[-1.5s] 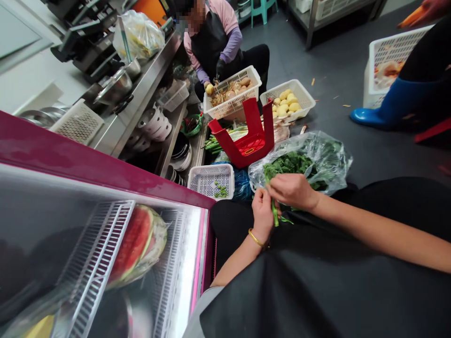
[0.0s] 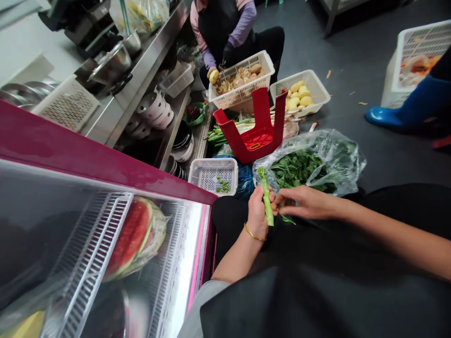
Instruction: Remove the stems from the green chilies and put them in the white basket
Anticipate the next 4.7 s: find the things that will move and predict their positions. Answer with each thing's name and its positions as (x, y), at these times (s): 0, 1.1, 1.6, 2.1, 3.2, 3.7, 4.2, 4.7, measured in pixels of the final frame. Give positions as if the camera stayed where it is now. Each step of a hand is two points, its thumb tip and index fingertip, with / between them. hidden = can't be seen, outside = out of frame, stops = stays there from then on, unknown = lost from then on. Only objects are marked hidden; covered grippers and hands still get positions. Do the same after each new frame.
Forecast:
bunch of leafy green stalks: hidden (300, 165) (300, 165) (295, 169) (299, 162) (317, 144) (286, 164) (262, 174)
clear plastic bag of leafy greens: (311, 166) (311, 166) (311, 159) (309, 162) (330, 164) stops
left hand: (263, 183)/(269, 190) (305, 190)/(297, 177) (290, 204)/(289, 208) (297, 205)/(296, 208) (308, 180)/(312, 175) (310, 174)/(313, 166) (294, 182)/(295, 181) (282, 187)/(280, 185)

